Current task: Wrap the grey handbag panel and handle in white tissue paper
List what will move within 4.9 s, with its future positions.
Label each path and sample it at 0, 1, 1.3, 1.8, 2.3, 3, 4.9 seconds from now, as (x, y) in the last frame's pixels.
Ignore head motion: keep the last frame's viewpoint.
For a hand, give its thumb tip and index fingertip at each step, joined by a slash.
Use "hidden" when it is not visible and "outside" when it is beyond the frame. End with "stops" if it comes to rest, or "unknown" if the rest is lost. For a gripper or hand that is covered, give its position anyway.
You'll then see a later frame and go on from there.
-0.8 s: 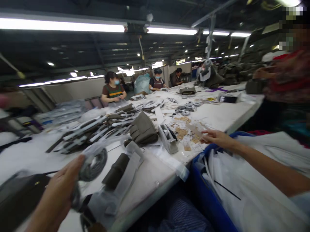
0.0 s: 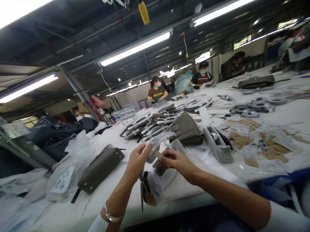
tissue-wrapped coiled strap: (152, 152) (157, 152) (159, 161) (158, 162) (160, 165) (163, 168) (149, 151)
small paper strip: (158, 155) (149, 146) (150, 146) (153, 148) (164, 158) (160, 158) (148, 148)
left hand: (151, 144)/(152, 152) (154, 153)/(154, 149) (154, 151)/(139, 142) (158, 155)/(155, 148) (161, 158)/(160, 151) (158, 161)/(161, 157) (148, 149)/(144, 147)
right hand: (160, 157)/(161, 159) (158, 151)/(154, 151) (159, 153)/(155, 155) (170, 152)/(163, 154) (164, 159)/(162, 160) (161, 159)/(160, 158) (219, 139)/(220, 142)

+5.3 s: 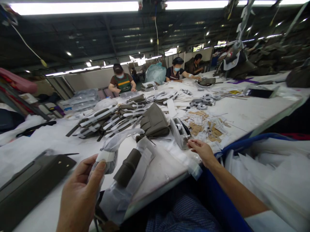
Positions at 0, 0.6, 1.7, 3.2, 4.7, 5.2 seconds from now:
tissue-wrapped coiled strap: (107, 161) (109, 166) (115, 170) (107, 155) hidden hidden
small paper strip: (106, 157) (112, 157) (115, 167) hidden hidden hidden
left hand: (104, 160)/(101, 156) (109, 162)/(109, 157) (114, 175)/(114, 167) (104, 202)/(80, 197) (133, 112)/(130, 111) (148, 118)/(145, 118)
right hand: (188, 141)/(188, 142) (153, 156)/(151, 156) (123, 170)/(124, 173) (129, 149)/(128, 143) unknown

